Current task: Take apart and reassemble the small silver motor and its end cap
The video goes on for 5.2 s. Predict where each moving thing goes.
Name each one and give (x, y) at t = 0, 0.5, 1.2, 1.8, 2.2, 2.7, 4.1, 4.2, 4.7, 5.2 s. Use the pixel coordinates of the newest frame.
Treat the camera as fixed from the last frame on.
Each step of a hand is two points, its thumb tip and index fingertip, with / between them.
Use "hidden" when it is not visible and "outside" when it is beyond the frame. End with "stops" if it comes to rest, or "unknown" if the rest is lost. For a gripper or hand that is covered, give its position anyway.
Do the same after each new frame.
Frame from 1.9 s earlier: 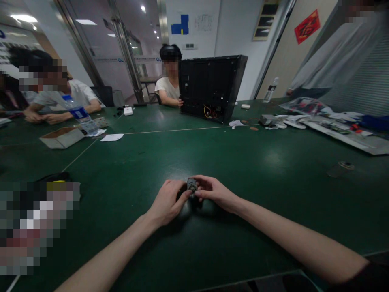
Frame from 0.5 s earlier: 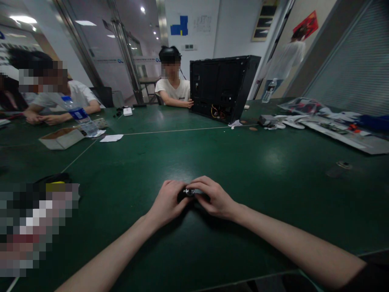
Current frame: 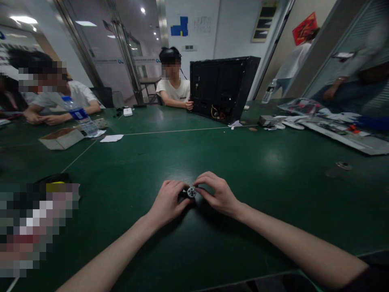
small dark gray motor: (191, 193) (192, 193) (194, 193) (201, 179) (307, 135) (312, 156) (309, 157) stops
tiny metal motor fitting: hidden hidden hidden hidden (199, 195) (199, 195) (197, 196) (198, 194) (198, 183) (199, 185)
left hand: (192, 199)/(191, 193) (192, 199)/(191, 193) (194, 200)/(193, 193) (195, 207)/(191, 188) stops
right hand: (198, 189)/(194, 188) (201, 196)/(197, 195) (202, 199)/(197, 192) (201, 183)/(198, 174) (294, 137)/(305, 131) (305, 155)/(312, 154) (198, 196)/(197, 196) (199, 195)/(198, 195) (201, 187)/(197, 185) (200, 187)/(200, 187)

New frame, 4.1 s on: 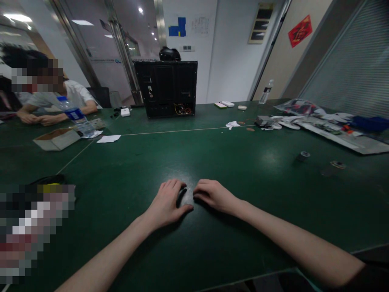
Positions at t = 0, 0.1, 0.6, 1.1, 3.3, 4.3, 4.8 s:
silver cylindrical motor housing: (334, 169) (334, 169) (334, 169) (334, 169) (334, 169) (334, 169) (300, 152)
tiny metal motor fitting: (194, 196) (195, 194) (195, 184) (196, 186) hidden hidden hidden
right hand: (195, 196)/(194, 197) (196, 195)/(196, 195) (198, 187)/(194, 186) (197, 187)/(197, 188) (307, 151)/(308, 151) (307, 151)/(310, 149) unknown

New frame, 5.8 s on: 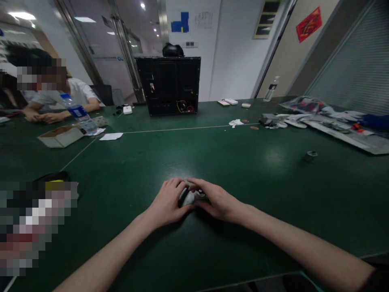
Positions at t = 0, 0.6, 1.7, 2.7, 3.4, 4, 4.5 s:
left hand: (193, 206)/(193, 189) (192, 206)/(192, 189) (194, 202)/(193, 185) (189, 193)/(190, 186) (190, 197)/(192, 186) (191, 197)/(193, 189) (188, 194)/(191, 181)
right hand: (198, 204)/(188, 180) (199, 205)/(191, 185) (197, 186)/(192, 182) (198, 193)/(193, 182) (198, 184)/(193, 192) (198, 184)/(193, 194) (194, 202)/(191, 181)

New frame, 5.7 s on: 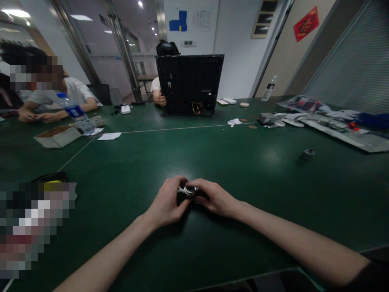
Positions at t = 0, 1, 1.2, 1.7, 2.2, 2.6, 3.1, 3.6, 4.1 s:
left hand: (188, 199)/(189, 185) (187, 201)/(188, 185) (187, 200)/(187, 189) (189, 196)/(189, 192) (188, 190)/(186, 200) (188, 189)/(186, 203) (187, 192)/(187, 201) (186, 197)/(189, 186) (190, 198)/(191, 188)
right hand: (198, 201)/(187, 187) (195, 202)/(183, 187) (195, 200)/(183, 187) (194, 208)/(184, 179) (191, 210)/(186, 183) (191, 205)/(187, 187) (191, 209)/(187, 183) (195, 203)/(185, 186) (200, 185)/(195, 183)

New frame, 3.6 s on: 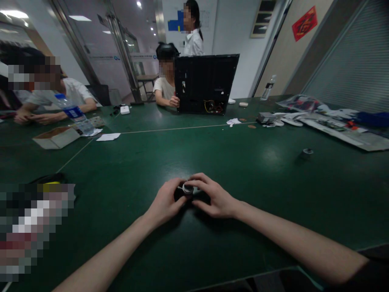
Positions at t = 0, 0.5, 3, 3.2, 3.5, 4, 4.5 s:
silver cylindrical motor housing: (188, 191) (193, 191) hidden hidden (347, 164) stops
tiny metal motor fitting: hidden hidden (196, 192) (196, 192) (196, 192) (196, 190) (201, 172)
left hand: (187, 196)/(190, 186) (191, 197)/(192, 188) (195, 209)/(189, 182) (194, 208)/(189, 182) (195, 207)/(190, 181) stops
right hand: (196, 203)/(186, 185) (201, 184)/(196, 183) unknown

